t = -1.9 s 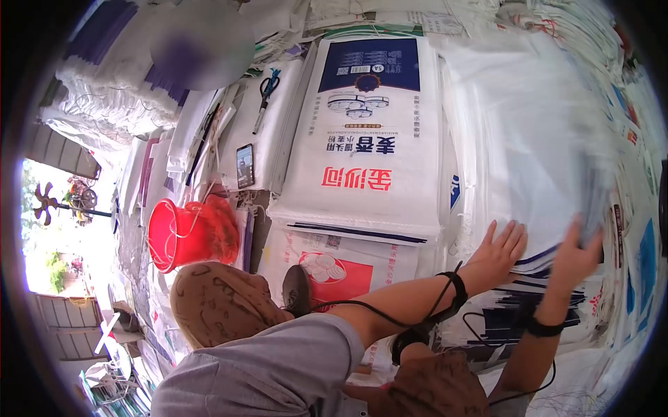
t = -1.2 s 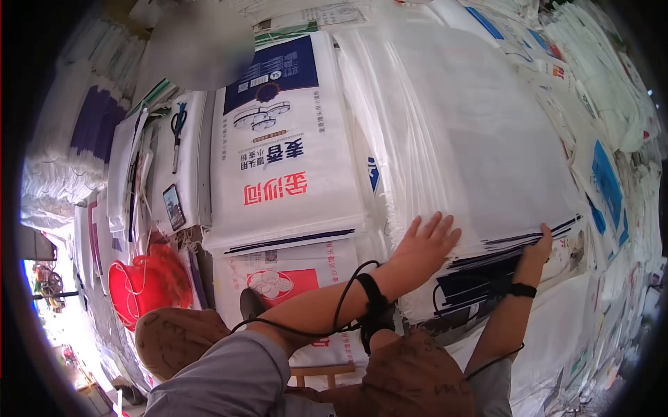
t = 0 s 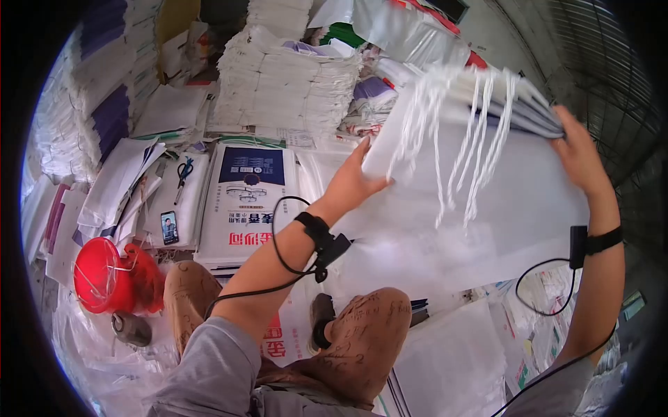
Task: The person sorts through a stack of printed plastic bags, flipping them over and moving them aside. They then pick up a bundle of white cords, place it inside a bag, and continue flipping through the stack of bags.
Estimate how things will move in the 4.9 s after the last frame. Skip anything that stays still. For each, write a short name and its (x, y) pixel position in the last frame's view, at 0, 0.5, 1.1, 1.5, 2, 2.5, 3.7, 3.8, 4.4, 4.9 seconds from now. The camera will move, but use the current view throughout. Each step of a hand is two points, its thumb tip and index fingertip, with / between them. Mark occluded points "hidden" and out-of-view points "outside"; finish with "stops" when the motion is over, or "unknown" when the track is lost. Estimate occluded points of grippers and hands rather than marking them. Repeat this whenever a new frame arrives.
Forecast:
bundle of white woven bags with loose cords: (459, 198) (444, 194) (360, 217) (322, 223) (264, 261) (250, 269) (280, 257) (281, 259) (325, 277) (342, 289)
left hand: (387, 180)/(364, 140) (303, 228)/(305, 207) (228, 203)/(225, 191) (157, 223)/(146, 202) (176, 287)/(169, 269) (158, 285)/(150, 275) (160, 297)/(153, 275) (202, 266)/(199, 239) (356, 269)/(359, 267) (366, 280)/(364, 279)

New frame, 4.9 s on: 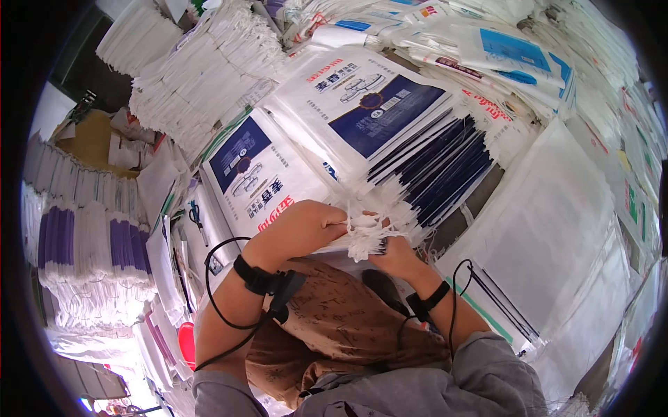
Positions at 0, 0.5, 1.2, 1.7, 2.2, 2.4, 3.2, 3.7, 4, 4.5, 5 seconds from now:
bundle of white woven bags with loose cords: (329, 250) (360, 251) (344, 250) (342, 248) (347, 245) (345, 245) (344, 248) (343, 247) (345, 246) (242, 259) (251, 278)
left hand: (342, 229)/(341, 227) (365, 257)/(369, 231) (352, 245)/(358, 224) (346, 246)/(346, 223) (342, 251)/(348, 224) (338, 253)/(343, 227) (343, 220)/(347, 209) (328, 226)/(347, 213) (319, 233)/(332, 226) (324, 241)/(328, 231) (213, 273)/(215, 264)
right hand: (363, 252)/(365, 222) (364, 253)/(366, 232) (378, 251)/(378, 242) (383, 256)/(392, 231) (371, 251)/(375, 229) (368, 252)/(372, 239) (373, 250)/(375, 238) (368, 253)/(370, 237) (374, 247)/(375, 234) (366, 260)/(366, 242) (378, 242)/(376, 228)

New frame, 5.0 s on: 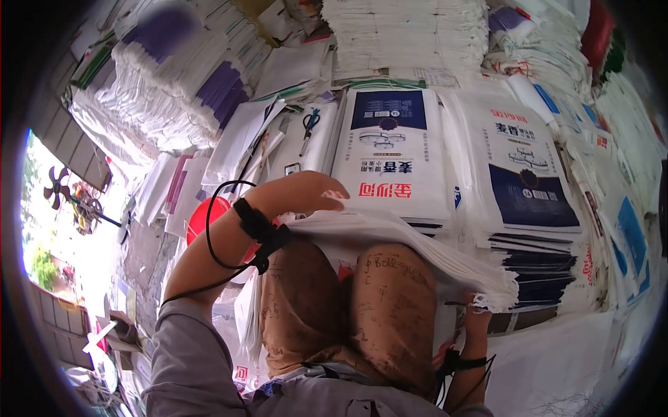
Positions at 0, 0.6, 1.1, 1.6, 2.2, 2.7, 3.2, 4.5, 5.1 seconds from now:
bundle of white woven bags with loose cords: (355, 235) (350, 238) (311, 237) (314, 232) (333, 227) (359, 235) (360, 234) (329, 240) (332, 239)
left hand: (339, 206)/(343, 197) (276, 239)/(279, 231) (264, 295)/(264, 282) (264, 306)/(251, 275) (235, 238)/(231, 233) (240, 251)/(231, 242) (250, 274)/(243, 265) (227, 277)/(227, 273) (232, 295)/(229, 289)
right hand: (465, 294)/(471, 282) (471, 293)/(489, 282) (475, 287)/(487, 282) (475, 286)/(487, 277) (480, 277)/(496, 264) (510, 292)/(525, 280) (493, 316)/(505, 307) (468, 262)/(483, 246) (470, 264)/(471, 255)

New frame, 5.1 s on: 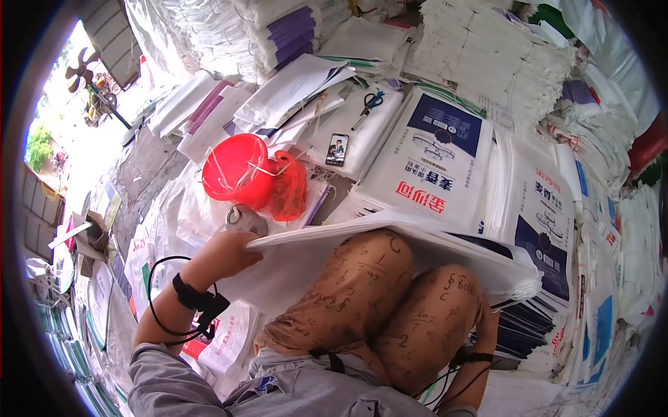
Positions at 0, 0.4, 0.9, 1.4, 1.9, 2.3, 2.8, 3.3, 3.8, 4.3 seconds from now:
bundle of white woven bags with loose cords: (386, 231) (386, 233) (389, 232) (391, 233) (438, 183) (561, 144) (548, 121) (558, 329) (595, 385) (576, 170)
left hand: (260, 254)/(257, 245) (255, 254)/(250, 246) (265, 245)/(258, 232) (265, 237)/(261, 229) (257, 178)/(248, 171) (292, 143)/(287, 137) (344, 201)/(353, 168) unknown
right hand: (484, 297)/(485, 289) (481, 299)/(483, 286) (474, 298)/(475, 291) (470, 297)/(468, 293) (591, 230)/(598, 227) unknown

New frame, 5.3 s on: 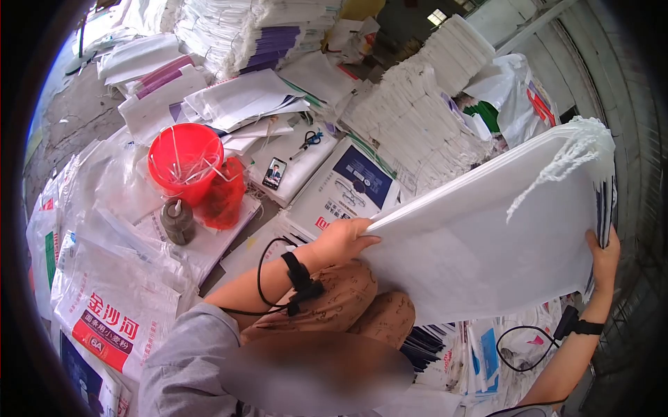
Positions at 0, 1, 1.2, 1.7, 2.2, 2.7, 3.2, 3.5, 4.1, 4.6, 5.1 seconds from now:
bundle of white woven bags with loose cords: (480, 245) (477, 223) (470, 224) (451, 200) (452, 145) (357, 201) (353, 203) (352, 204) (348, 209) stops
left hand: (375, 244)/(372, 234) (381, 242)/(377, 232) (379, 239)/(378, 231) (387, 172)/(371, 171) (413, 100)/(409, 115) (303, 209)/(301, 216) (292, 213)/(295, 208) (283, 220)/(280, 219) (283, 207)/(276, 211) (306, 246)/(317, 241) (304, 250)/(312, 247)
right hand: (590, 234)/(594, 226) (600, 187)/(607, 177) (589, 170)/(593, 160) (543, 144)/(553, 139) (516, 149)/(524, 140) (358, 240)/(358, 236) (353, 248)/(350, 242) (349, 243)/(347, 238) (334, 245)/(333, 240) stops

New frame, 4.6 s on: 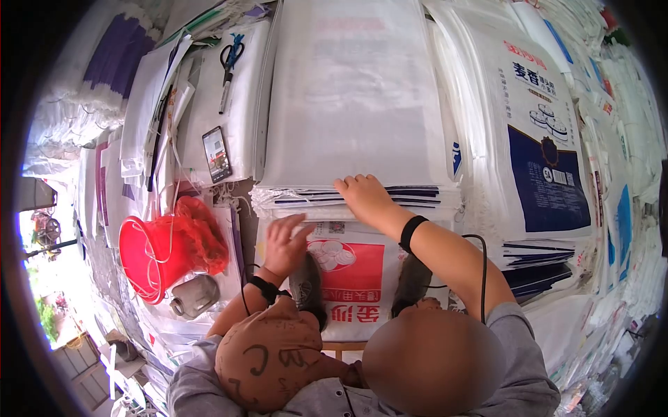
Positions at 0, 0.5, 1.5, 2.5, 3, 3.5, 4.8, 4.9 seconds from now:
white flour bag with navy and red print: (543, 136) (543, 136) (543, 136) (543, 136) (543, 135) (535, 133) (503, 107) (493, 111)
left hand: (303, 240)/(311, 226) (313, 230)/(324, 214) (263, 193)/(265, 191) (566, 208)/(561, 192) (524, 242)/(524, 230) (528, 238)/(527, 232) (520, 253)/(533, 229) (523, 251)/(536, 228)
right hand: (353, 198)/(344, 188) (347, 205)/(342, 198) (440, 192)/(448, 186) (523, 251)/(527, 231) (523, 243)/(527, 236) (577, 233)/(578, 234) (525, 194)/(524, 181) (508, 198)/(506, 186)

